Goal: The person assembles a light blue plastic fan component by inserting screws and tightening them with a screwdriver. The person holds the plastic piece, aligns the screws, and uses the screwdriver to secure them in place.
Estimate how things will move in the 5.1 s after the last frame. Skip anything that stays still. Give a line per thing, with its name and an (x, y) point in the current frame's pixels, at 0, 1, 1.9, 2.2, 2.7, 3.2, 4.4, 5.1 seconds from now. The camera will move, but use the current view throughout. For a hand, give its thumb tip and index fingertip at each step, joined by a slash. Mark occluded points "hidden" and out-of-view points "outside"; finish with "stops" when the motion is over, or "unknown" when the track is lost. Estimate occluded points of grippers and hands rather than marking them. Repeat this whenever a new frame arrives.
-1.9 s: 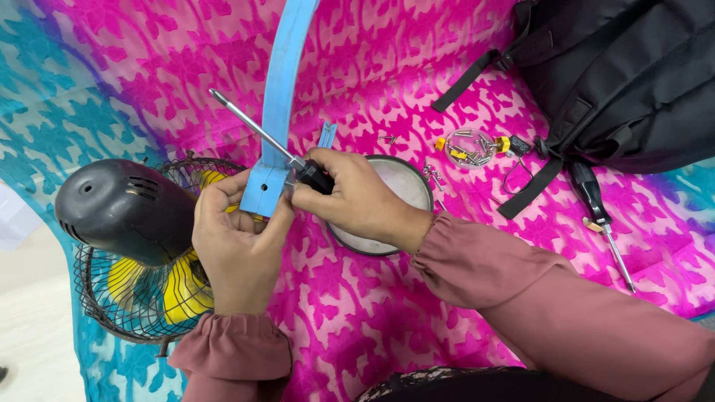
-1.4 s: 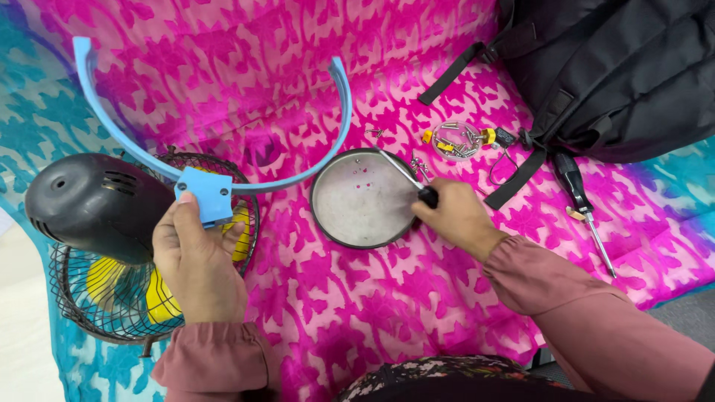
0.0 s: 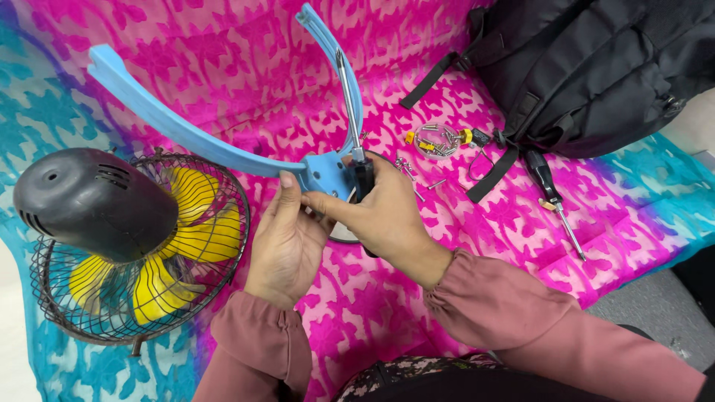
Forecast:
light blue curved plastic fan bracket: (324, 175) (258, 154) (242, 161) (241, 163) (236, 166) (230, 164) (219, 168) (210, 170)
black-handled screwdriver: (359, 156) (349, 210) (323, 213) (321, 215) (331, 199) (331, 176) (321, 190) (309, 200)
left hand: (280, 170)/(309, 173) (212, 149)/(248, 145) (197, 161)/(220, 144) (195, 164)/(220, 146) (192, 167)/(215, 148) (193, 166)/(211, 155) (181, 170)/(189, 176) (169, 176)/(180, 184)
right hand: (306, 198)/(337, 168) (367, 224)/(339, 192) (339, 233)/(314, 198) (340, 230)/(312, 201) (381, 174)/(338, 206) (382, 129)/(371, 90) (372, 171)/(346, 209) (389, 176)/(360, 201)

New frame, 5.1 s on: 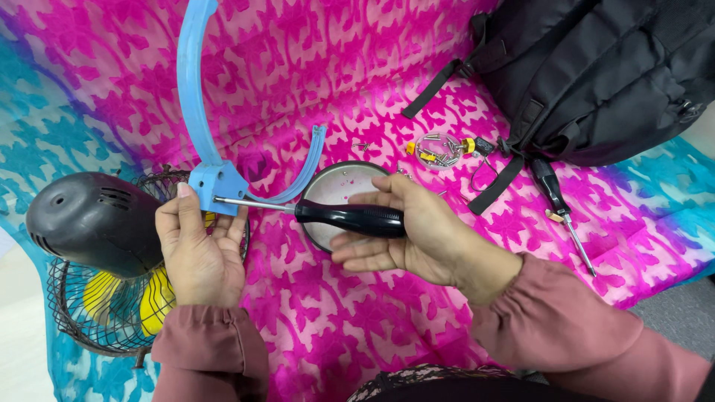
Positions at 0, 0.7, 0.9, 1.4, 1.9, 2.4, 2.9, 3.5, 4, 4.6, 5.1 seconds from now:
light blue curved plastic fan bracket: (218, 186) (222, 187) (216, 185) (208, 178) (189, 174) (197, 182) (196, 184) (194, 183) (201, 184) (182, 177) (193, 176)
black-handled screwdriver: (313, 212) (317, 204) (310, 216) (306, 195) (291, 222) (296, 211) (294, 198) (288, 212) (294, 207) (283, 227) (295, 225)
left hand: (180, 193)/(190, 201) (182, 195)/(194, 201) (175, 194)/(188, 201) (165, 184)/(175, 192) (142, 184)/(157, 192) (154, 190)/(167, 196) (151, 194)/(167, 197) (153, 194)/(167, 195) (155, 193)/(170, 197) (131, 186)/(149, 192) (147, 185)/(160, 191)
right hand: (390, 187)/(363, 212) (378, 154)/(348, 167) (367, 199)/(347, 216) (341, 208)/(348, 169) (341, 206)/(321, 258) (363, 182)/(339, 225) (324, 215)/(324, 188) (328, 210)/(318, 218) (362, 177)/(330, 178) (342, 225)/(325, 240) (333, 214)/(315, 240)

